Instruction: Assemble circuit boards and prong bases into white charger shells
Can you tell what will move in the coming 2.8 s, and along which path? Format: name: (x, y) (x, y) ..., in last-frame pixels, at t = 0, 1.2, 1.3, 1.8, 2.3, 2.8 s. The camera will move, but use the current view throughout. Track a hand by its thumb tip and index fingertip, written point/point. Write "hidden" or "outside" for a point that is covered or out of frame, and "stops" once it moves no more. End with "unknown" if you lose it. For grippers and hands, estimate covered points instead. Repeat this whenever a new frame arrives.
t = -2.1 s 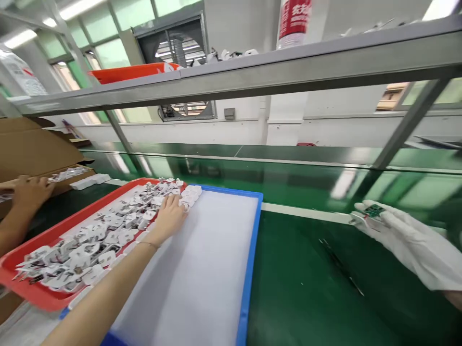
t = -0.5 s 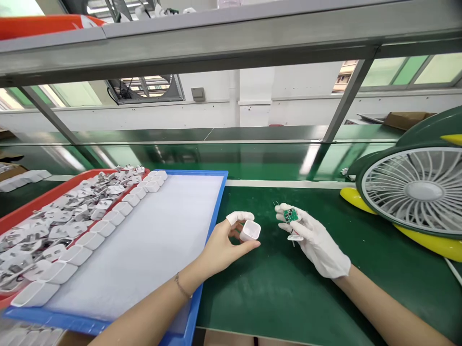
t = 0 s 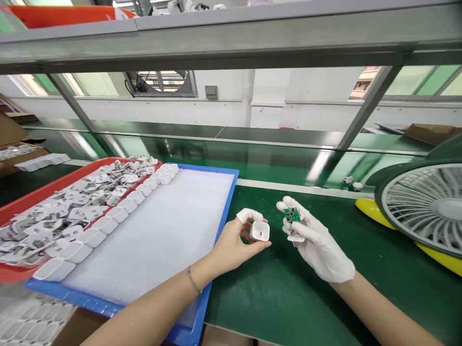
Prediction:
white charger shell: (260, 232) (265, 235) (266, 235) (271, 242) (261, 231) (273, 243)
circuit board with wired prong base: (292, 217) (279, 234) (281, 235) (286, 241) (266, 216) (268, 222)
left hand: (270, 243)/(263, 225) (266, 244)/(274, 222) (266, 245)/(274, 222) (271, 250)/(278, 231) (270, 232)/(264, 226) (278, 233)/(273, 242)
right hand: (292, 220)/(288, 198) (284, 240)/(277, 212) (285, 241)/(277, 211) (284, 249)/(276, 214) (274, 251)/(288, 223) (272, 251)/(278, 224)

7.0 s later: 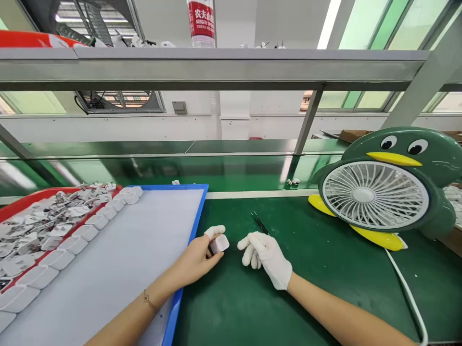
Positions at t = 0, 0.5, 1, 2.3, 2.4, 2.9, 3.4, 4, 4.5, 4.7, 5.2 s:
white charger shell: (219, 244) (215, 245) (216, 251) (227, 248) (231, 248) (231, 248) (234, 254) (236, 257) (235, 254) (232, 249) (238, 256)
circuit board with wired prong base: (292, 183) hidden hidden (253, 241) (254, 246) (249, 249) (246, 245) (248, 247) (253, 248) (244, 231) (235, 234)
left hand: (223, 254)/(226, 232) (212, 253)/(222, 235) (209, 264)/(226, 243) (235, 257)/(236, 236) (234, 255)/(237, 233) (233, 254)/(235, 238) (235, 260)/(240, 242) (237, 264)/(242, 248) (240, 260)/(244, 247) (240, 252)/(236, 244) (243, 258)/(238, 254)

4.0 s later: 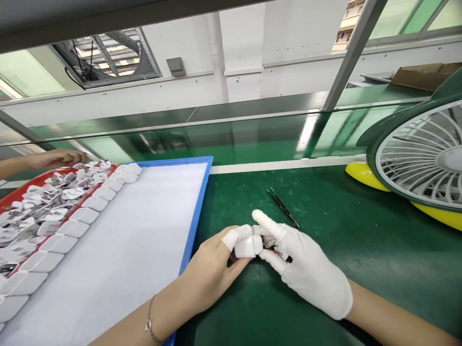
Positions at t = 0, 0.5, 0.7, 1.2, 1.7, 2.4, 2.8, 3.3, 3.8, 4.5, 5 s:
white charger shell: (245, 247) (243, 246) (239, 242) (247, 250) (243, 250) (236, 243) (230, 235) stops
circuit board with wired prong base: (263, 244) (270, 248) (256, 224) (242, 226) (246, 268) (239, 269) (231, 255) (237, 251) (238, 251) (240, 251) (239, 245)
black tweezers: (283, 207) (283, 207) (283, 207) (283, 207) (283, 207) (283, 207) (284, 213) (267, 234) (266, 235) (267, 244) (271, 239)
left hand: (247, 255)/(253, 237) (251, 254)/(256, 238) (251, 246)/(245, 234) (255, 254)/(248, 246) (248, 265)/(235, 236) (232, 252)/(237, 227) (229, 246)/(226, 221) (231, 242)/(232, 221) (231, 242)/(234, 221) (232, 243)/(236, 221) (235, 244)/(233, 217)
right hand: (268, 249)/(255, 213) (265, 257)/(270, 199) (253, 273)/(262, 216) (249, 261)/(263, 217) (250, 263)/(264, 208) (284, 208)/(284, 193) (291, 222)/(278, 216) (274, 238)/(262, 234) (274, 238)/(262, 236) (271, 244)/(258, 242) (275, 239)/(263, 237)

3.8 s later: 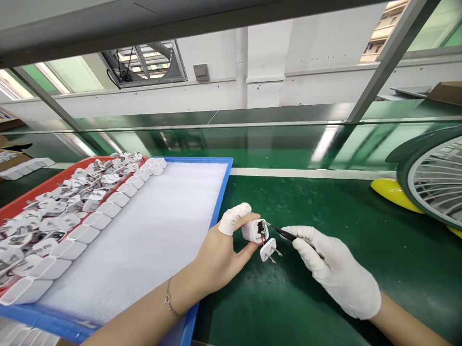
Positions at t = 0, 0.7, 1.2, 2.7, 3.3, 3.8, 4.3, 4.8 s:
white charger shell: (255, 231) (256, 231) (256, 230) (260, 239) (260, 236) (253, 227) (263, 242) (254, 227)
circuit board with wired prong base: (266, 243) (266, 244) (266, 240) (261, 261) (262, 259) (266, 236) (277, 228) (272, 229)
black tweezers: (287, 235) (288, 244) (293, 239) (298, 264) (296, 260) (312, 281) (353, 240) (318, 283)
left hand: (253, 237)/(258, 218) (253, 238)/(259, 218) (256, 240)/(258, 213) (256, 243)/(265, 221) (255, 242)/(262, 216) (254, 238)/(261, 218) (267, 254)/(274, 234) (248, 240)/(269, 232)
right hand: (296, 239)/(282, 236) (292, 245)/(277, 242) (296, 240)/(283, 237) (304, 265)/(287, 258) (301, 262)/(285, 254) (291, 282)/(297, 283) (308, 240)/(291, 244) (292, 281)/(281, 256)

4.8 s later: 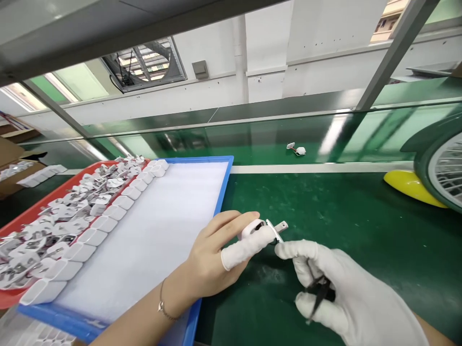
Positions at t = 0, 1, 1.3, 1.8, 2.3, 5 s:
black tweezers: (320, 293) (282, 250) (277, 248) (275, 253) (278, 253) (301, 216)
left hand: (246, 243)/(267, 236) (243, 236)/(272, 232) (246, 235)/(272, 223) (241, 236)/(274, 229) (244, 234)/(270, 224) (69, 205)/(75, 208)
right hand: (294, 286)/(282, 259) (304, 251)/(297, 238) (304, 251)/(297, 236) (304, 250)/(295, 241) (303, 250)/(288, 244) unknown

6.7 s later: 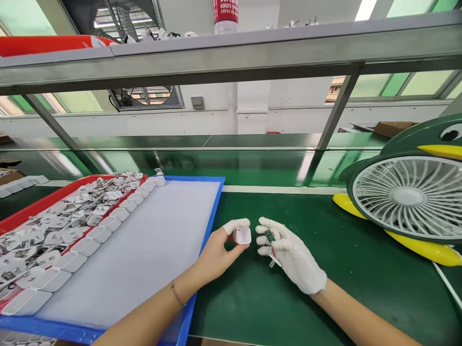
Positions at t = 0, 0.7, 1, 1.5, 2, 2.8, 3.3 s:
white charger shell: (243, 235) (227, 233) (238, 235) (244, 245) (246, 252) (246, 251) (248, 255)
circuit board with wired prong base: (271, 238) (266, 237) (264, 239) (266, 238) (258, 248) (260, 248) (260, 252)
left hand: (247, 241)/(249, 224) (238, 238)/(231, 227) (244, 242)/(244, 228) (248, 253)/(248, 238) (249, 259)/(251, 243) (245, 258)/(250, 244) (250, 262)/(253, 246)
right hand: (273, 244)/(264, 222) (264, 240)/(262, 222) (261, 240)/(259, 227) (268, 244)/(263, 225) (266, 251)/(253, 242) (270, 254)/(258, 229) (268, 255)/(254, 234)

